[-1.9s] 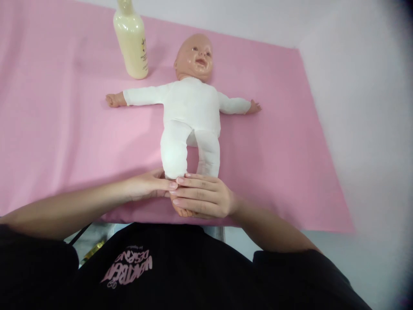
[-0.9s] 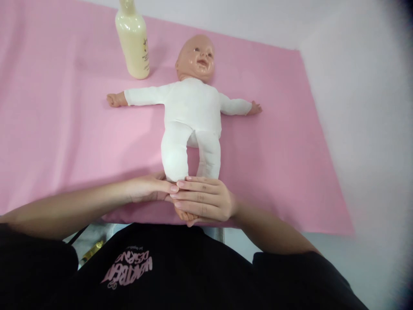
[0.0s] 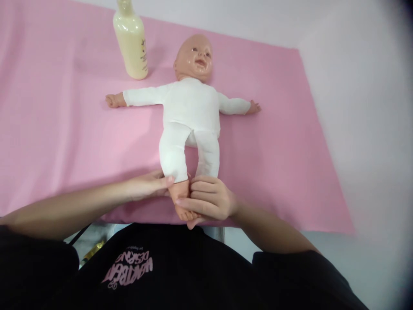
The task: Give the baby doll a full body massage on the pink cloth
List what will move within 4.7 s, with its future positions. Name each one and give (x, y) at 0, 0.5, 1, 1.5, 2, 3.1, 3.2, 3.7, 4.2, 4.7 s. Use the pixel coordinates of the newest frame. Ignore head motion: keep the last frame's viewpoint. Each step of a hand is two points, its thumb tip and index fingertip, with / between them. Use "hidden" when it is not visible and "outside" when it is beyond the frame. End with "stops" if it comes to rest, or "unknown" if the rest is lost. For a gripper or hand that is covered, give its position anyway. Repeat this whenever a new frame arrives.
left hand: (177, 179)/(190, 184) (175, 156)/(179, 156) (175, 189)/(184, 179) (176, 218)/(189, 209) (176, 200)/(185, 199) (177, 200)/(184, 203) (177, 200)/(183, 203) (179, 214)/(186, 211) (182, 212)/(189, 208) (181, 210)/(190, 206)
right hand: (184, 227)/(175, 204) (189, 191)/(193, 182) (195, 177)/(201, 180) (223, 199)/(207, 186) (182, 203)/(182, 191) (195, 211)/(191, 193) (193, 210)/(184, 187) (197, 211)/(187, 204) (183, 200)/(184, 195) (203, 222)/(187, 199)

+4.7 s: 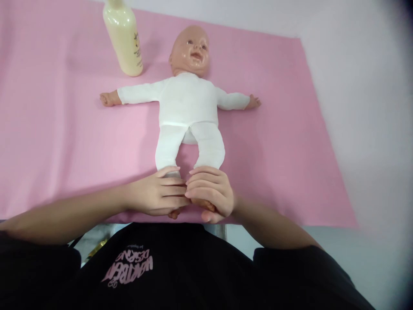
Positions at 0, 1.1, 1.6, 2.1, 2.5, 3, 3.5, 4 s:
left hand: (180, 210)/(189, 205) (171, 192)/(186, 190) (173, 195)/(184, 195) (175, 197)/(185, 196) (175, 197)/(184, 196) (180, 206)/(183, 205) (179, 199)/(184, 198) (173, 177)/(181, 175)
right hand: (200, 222)/(185, 199) (187, 184)/(182, 180) (192, 206)/(198, 191) (194, 200)/(191, 206) (197, 209)/(193, 209) (176, 210)/(191, 211) (192, 212)/(191, 212) (183, 201)/(181, 208)

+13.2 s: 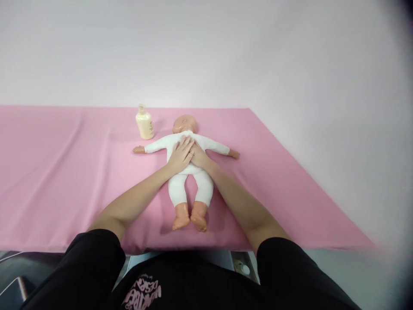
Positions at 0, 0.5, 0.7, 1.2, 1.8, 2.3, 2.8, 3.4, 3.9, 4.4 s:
left hand: (192, 152)/(195, 141) (185, 148)/(185, 138) (184, 147)/(183, 137) (188, 153)/(191, 144) (186, 148)/(191, 143) (182, 145)/(182, 138) (185, 150)/(186, 141) (192, 165)/(196, 156) (182, 148)/(183, 138) (163, 142)/(160, 143)
right hand: (183, 152)/(177, 142) (186, 151)/(194, 140) (183, 154)/(183, 142) (186, 147)/(182, 135) (187, 145)/(187, 135) (181, 157)/(184, 144) (176, 163)/(178, 164) (184, 148)/(177, 144) (196, 142)/(197, 134) (208, 142)/(208, 140)

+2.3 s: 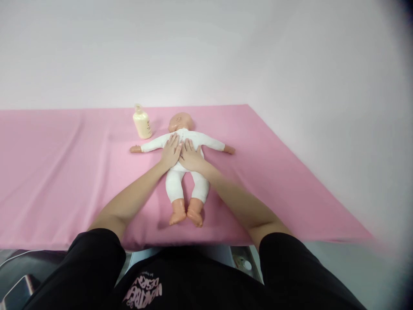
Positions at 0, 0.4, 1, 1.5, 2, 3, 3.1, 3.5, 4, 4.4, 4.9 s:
left hand: (179, 143)/(180, 136) (183, 148)/(184, 139) (190, 163)/(194, 154) (180, 146)/(181, 137) (161, 141)/(159, 142) (190, 161)/(195, 158) (191, 160)/(195, 158) (188, 151)/(193, 154) (182, 147)/(186, 144) (181, 146)/(183, 139) unknown
right hand: (179, 156)/(182, 143) (173, 161)/(175, 163) (181, 146)/(175, 142) (194, 140)/(194, 132) (206, 140)/(206, 138) (180, 148)/(171, 147) (181, 146)/(173, 145) (186, 143)/(183, 135) unknown

